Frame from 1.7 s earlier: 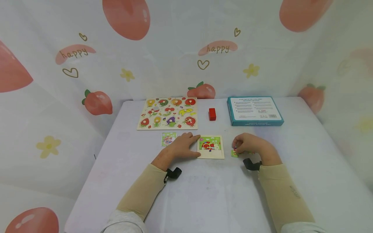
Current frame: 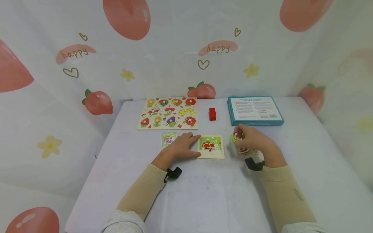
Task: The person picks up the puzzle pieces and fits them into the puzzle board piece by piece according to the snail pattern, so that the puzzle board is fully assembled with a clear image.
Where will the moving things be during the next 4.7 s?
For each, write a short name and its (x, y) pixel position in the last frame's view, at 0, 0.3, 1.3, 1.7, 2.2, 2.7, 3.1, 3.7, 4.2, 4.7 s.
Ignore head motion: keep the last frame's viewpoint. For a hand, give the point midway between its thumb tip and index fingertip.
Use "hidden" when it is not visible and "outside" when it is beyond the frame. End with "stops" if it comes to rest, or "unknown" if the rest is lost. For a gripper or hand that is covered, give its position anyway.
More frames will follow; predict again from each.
green corner puzzle piece: (235, 138) (233, 135) (206, 147) (204, 151) stops
right hand: (235, 141) (232, 139) (207, 150) (204, 154) (203, 154) (202, 156) (207, 149) (229, 147) (244, 154) (245, 153)

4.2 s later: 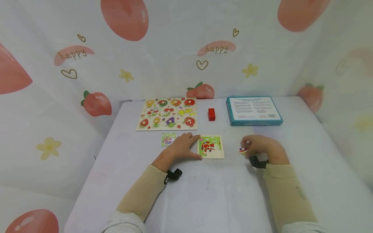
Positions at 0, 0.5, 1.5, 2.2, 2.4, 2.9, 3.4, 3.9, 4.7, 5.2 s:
red and purple snail shell puzzle piece: (243, 151) (242, 149) (231, 139) (215, 147) (212, 151) stops
right hand: (244, 154) (244, 153) (230, 143) (213, 151) (210, 154) (208, 158) (213, 150) (230, 144) (253, 152) (252, 147)

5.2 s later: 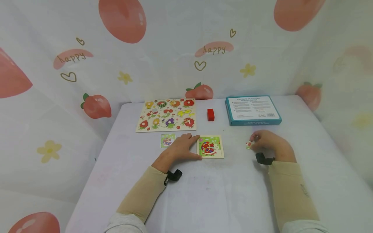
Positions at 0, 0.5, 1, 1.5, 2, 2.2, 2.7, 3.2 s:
white, red and green puzzle piece: (249, 145) (244, 143) (243, 142) (238, 137) (232, 135) (230, 136) (225, 142) (220, 148)
right hand: (252, 147) (242, 147) (243, 144) (237, 141) (228, 138) (225, 140) (220, 145) (216, 154)

